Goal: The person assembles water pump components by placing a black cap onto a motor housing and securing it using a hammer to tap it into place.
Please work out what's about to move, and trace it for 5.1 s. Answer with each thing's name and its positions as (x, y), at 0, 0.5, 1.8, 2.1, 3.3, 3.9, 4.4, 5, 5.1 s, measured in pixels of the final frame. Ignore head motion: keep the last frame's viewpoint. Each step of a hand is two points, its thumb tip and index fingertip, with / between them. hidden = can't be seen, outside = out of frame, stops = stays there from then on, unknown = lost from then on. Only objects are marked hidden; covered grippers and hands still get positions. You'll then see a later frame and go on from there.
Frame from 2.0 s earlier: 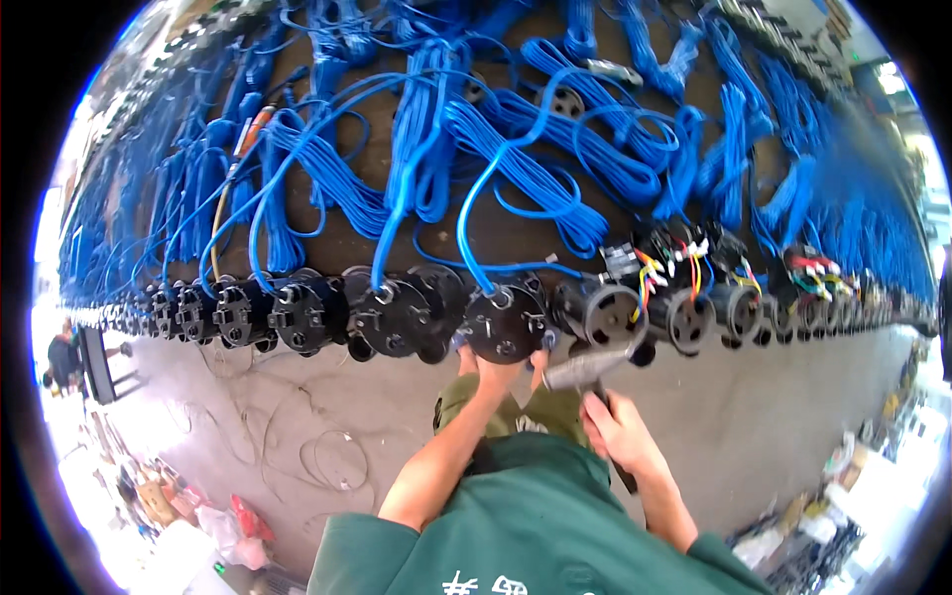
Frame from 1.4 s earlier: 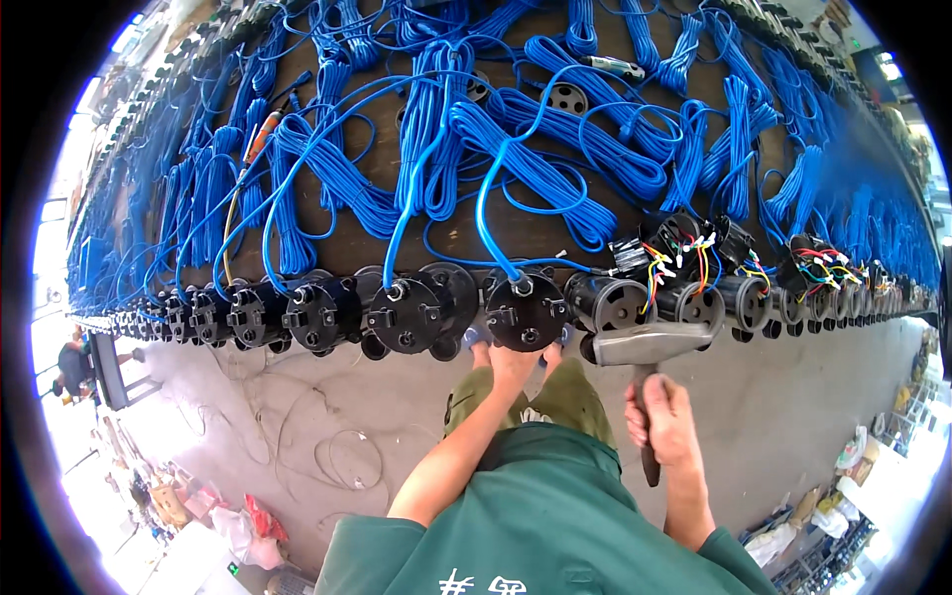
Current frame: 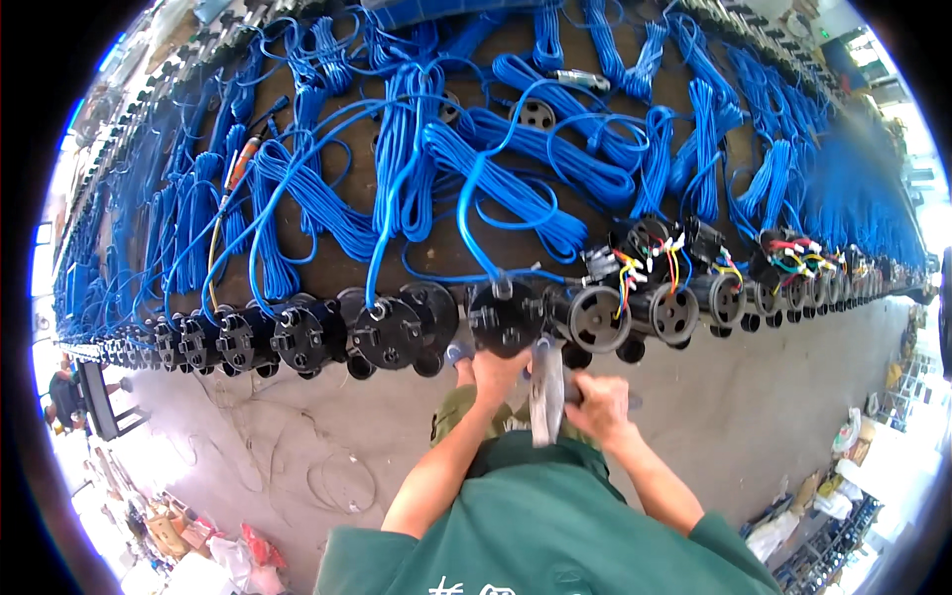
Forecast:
steel-headed hammer: (553, 391) (566, 426) (558, 390) (565, 436) (515, 336) (723, 287) (749, 293) stops
black pump cap with blue cable: (601, 263) (601, 263) (601, 263) (601, 263) (601, 263) (588, 243) (566, 228) (625, 243) (635, 258)
left hand: (526, 347)/(510, 330) (530, 356)/(513, 335) (523, 360)/(507, 340) (525, 356)/(507, 330) (533, 327)/(468, 285) (606, 237)/(576, 231) (571, 226)/(548, 232) (593, 266)/(582, 214) (594, 275)/(588, 235)
right hand: (564, 405)/(575, 398) (571, 426)/(578, 419) (567, 407)/(573, 397) (564, 428)/(574, 421) (527, 370)/(541, 379) (733, 306)/(743, 280) (651, 227)/(649, 211) (647, 185)/(604, 215) (627, 197)/(594, 221)

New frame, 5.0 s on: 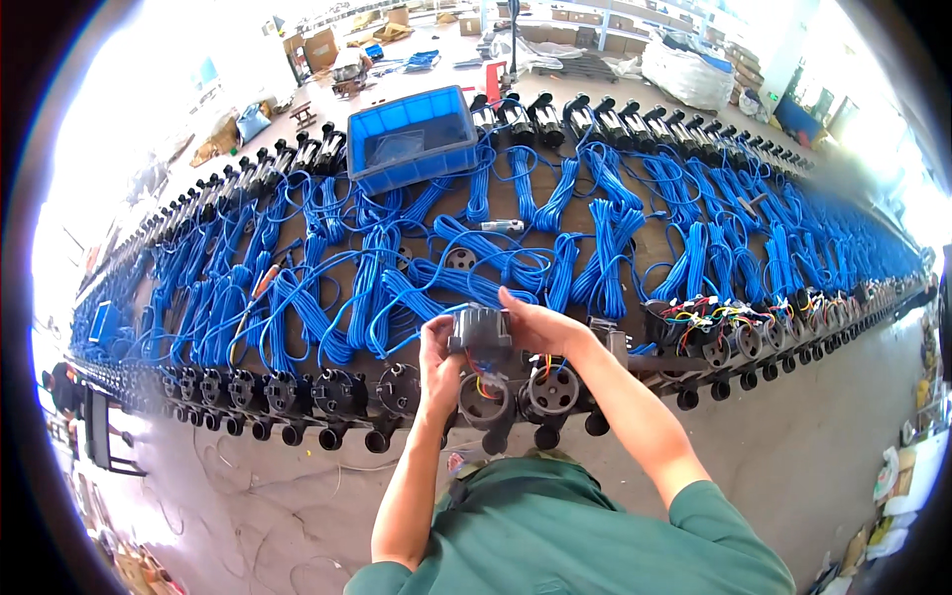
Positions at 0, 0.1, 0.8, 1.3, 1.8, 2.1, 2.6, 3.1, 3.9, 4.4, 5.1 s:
steel-headed hammer: (620, 351) (620, 351) (620, 351) (620, 351) (620, 351) (620, 351) (631, 380) (572, 406) (528, 382) (556, 362) (527, 374)
black pump cap with blue cable: (480, 330) (487, 340) (504, 368) (491, 389) (478, 395) stops
left hand: (471, 354)/(457, 317) (472, 360)/(458, 330) (502, 394)/(492, 376) (501, 405)/(471, 379) (497, 411)/(467, 373) (493, 393)/(479, 365) (487, 404)/(473, 375) (488, 405)/(475, 376) (517, 414)/(479, 370) stops
right hand: (503, 291)/(486, 321) (488, 302)/(475, 324) (507, 333)/(501, 333) (495, 356)/(494, 353) (487, 376)/(481, 362) (587, 347)/(584, 327) (651, 395)/(655, 383) (560, 430)/(567, 428) (527, 416)/(536, 417) (526, 394)/(545, 400) (527, 405)/(536, 409)

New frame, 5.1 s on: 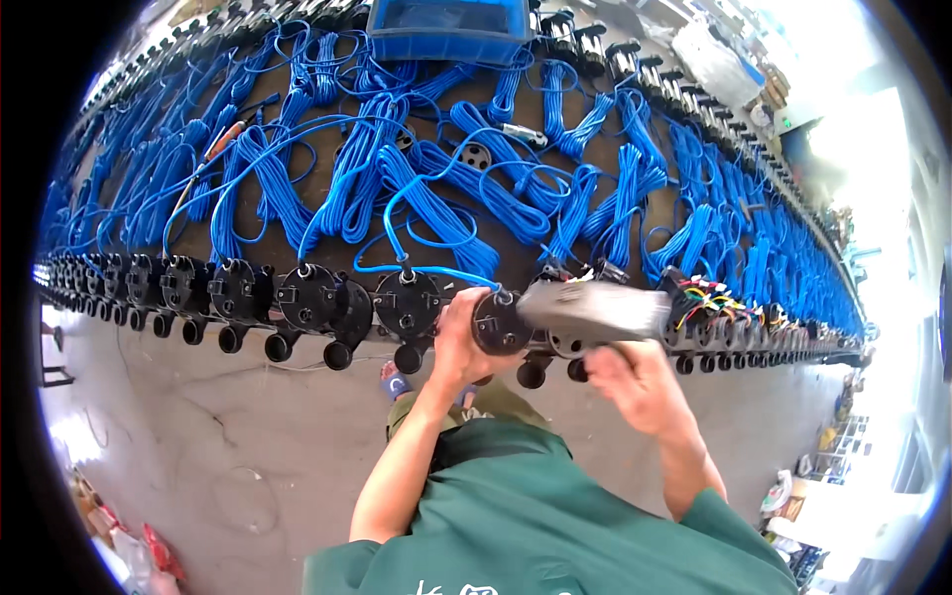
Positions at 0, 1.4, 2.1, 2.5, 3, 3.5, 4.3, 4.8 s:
steel-headed hammer: (597, 323) (564, 371) (646, 363) (597, 377) (552, 412) (572, 399) (575, 413) (704, 355)
black pump cap with blue cable: (501, 323) (468, 345) (463, 350) (464, 346) (470, 340) (474, 339) (465, 332) (506, 311)
left hand: (520, 351)/(493, 293) (471, 378)/(469, 356) (472, 380)/(468, 357) (476, 375)/(469, 351) (482, 375)/(472, 354) (485, 375)/(472, 353) (471, 393)/(455, 390) (552, 277)/(538, 260)
right hand: (584, 357)/(579, 360) (583, 380)/(567, 407) (629, 370)/(605, 398) (589, 385)/(578, 410) (543, 420)/(543, 412) (555, 408)/(563, 415) (569, 416)/(575, 415) (708, 368)/(723, 366)

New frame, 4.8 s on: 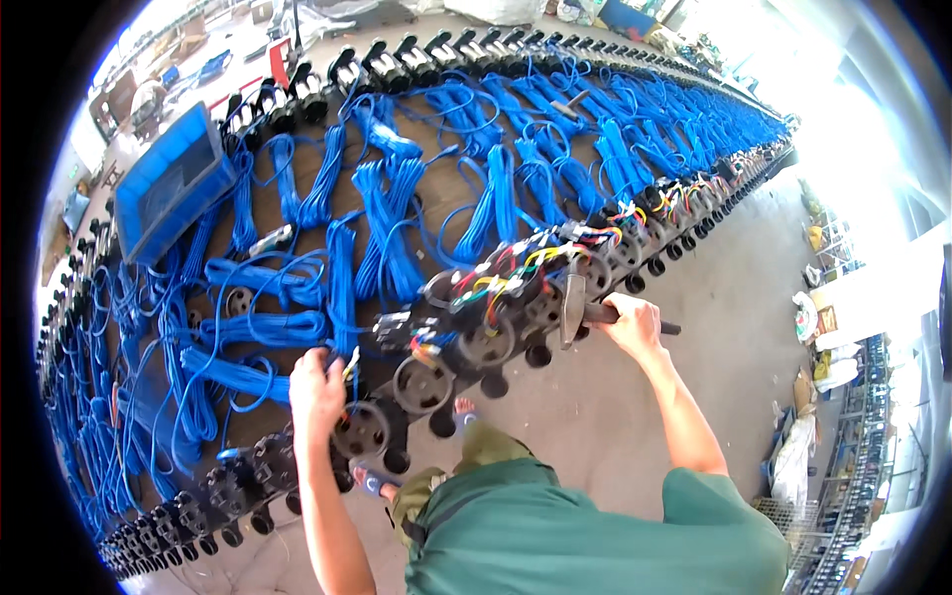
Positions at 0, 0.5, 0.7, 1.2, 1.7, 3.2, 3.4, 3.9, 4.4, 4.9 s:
steel-headed hammer: (586, 309) (610, 272) (610, 273) (610, 273) (610, 273) (610, 273) (610, 273) (610, 273) (622, 274) (626, 354)
black pump cap with blue cable: (327, 372) (320, 367) (322, 363) (353, 349) (370, 350) (394, 383) (390, 397) (373, 409) (370, 423) (374, 436)
left hand: (344, 369)/(330, 358) (329, 382)/(342, 348) (326, 367)/(333, 338) (336, 376)/(323, 361) (385, 393)/(370, 407) (394, 413)/(349, 405) (396, 424)/(354, 407) (375, 415)/(343, 386) (370, 425)/(353, 397) (373, 432)/(351, 404)
right hand: (595, 325)/(613, 310) (624, 272)/(621, 244) (588, 281)/(590, 257) (334, 326)/(329, 348) (335, 335)/(330, 351) (360, 354)/(364, 359) (349, 377)/(352, 375) (369, 392)/(366, 381) (642, 259)/(628, 247) (608, 383)/(614, 373)

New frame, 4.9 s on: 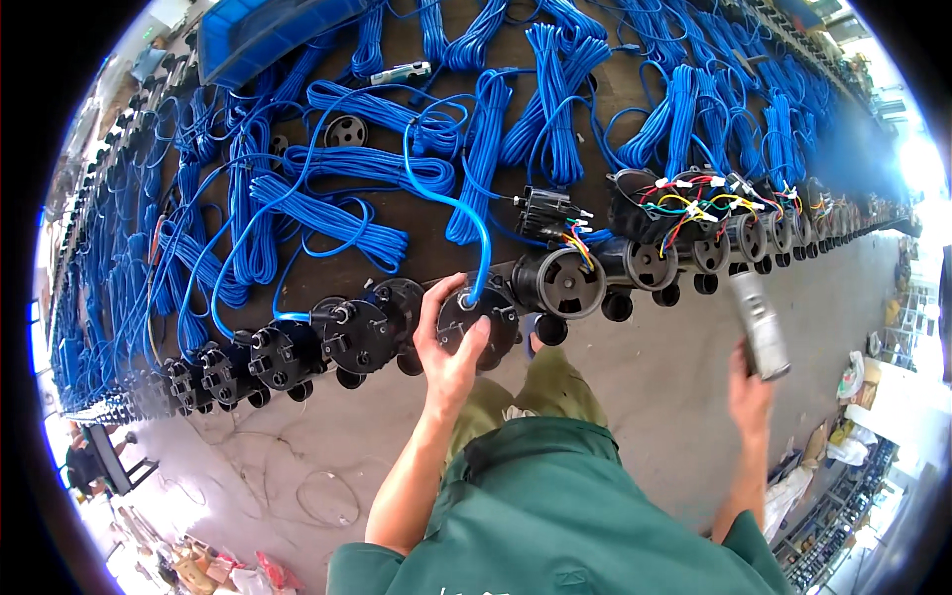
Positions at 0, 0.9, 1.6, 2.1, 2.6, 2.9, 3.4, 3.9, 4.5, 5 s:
steel-headed hammer: (759, 333) (567, 330) (573, 307) (582, 311) (559, 308) (627, 330) (585, 339) (586, 347) (583, 387) (571, 393)
black pump cap with blue cable: (476, 324) (434, 344) (383, 402) (401, 399) (446, 389) (485, 319) (487, 319) (477, 319) (475, 308) (472, 303)
left hand: (485, 323)/(463, 280) (496, 317)/(475, 276) (528, 334)/(472, 269) (527, 334)/(473, 267) (523, 342)/(464, 270) (510, 351)/(477, 330) (503, 342)/(494, 337) (500, 339)/(491, 330) (511, 341)/(488, 315) (514, 340)/(490, 315)
right hand: (731, 354)/(739, 346) (572, 364)/(585, 350) (553, 376)/(565, 363) (524, 370)/(547, 351) (572, 353)/(585, 357) (616, 358)/(613, 383) (591, 360)/(597, 388) (584, 363)/(591, 389) (572, 401)/(577, 390) (580, 405)/(579, 392)

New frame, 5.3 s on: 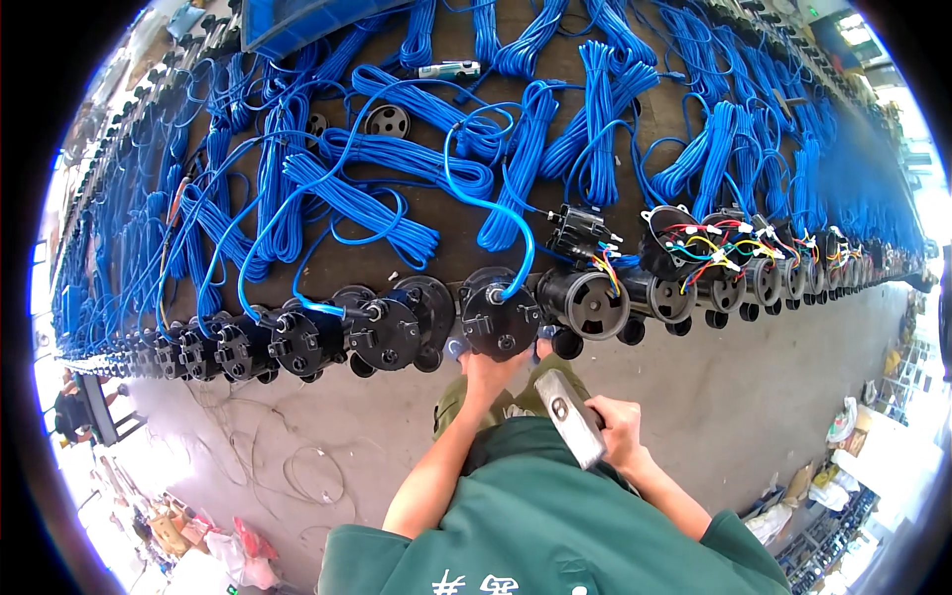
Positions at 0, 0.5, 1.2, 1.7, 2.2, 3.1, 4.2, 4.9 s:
steel-headed hammer: (574, 419) (575, 417) (732, 364) (765, 273) (780, 271) stops
black pump cap with blue cable: (579, 234) (579, 234) (579, 234) (561, 247) (512, 218) (623, 218) (630, 220) (619, 254)
left hand: (526, 350)/(507, 326) (527, 348)/(507, 327) (511, 341)/(492, 328) (629, 232)/(610, 244) (574, 204)/(542, 195) (616, 273)/(600, 213) (639, 293)/(627, 294) (604, 305)/(574, 270)
right hand: (578, 418)/(586, 411) (579, 410)/(588, 402) (736, 376)/(750, 372) (782, 266)/(792, 243) (710, 193)/(702, 188) (664, 204)/(617, 188) (653, 204)/(616, 214) (625, 224)/(625, 216)

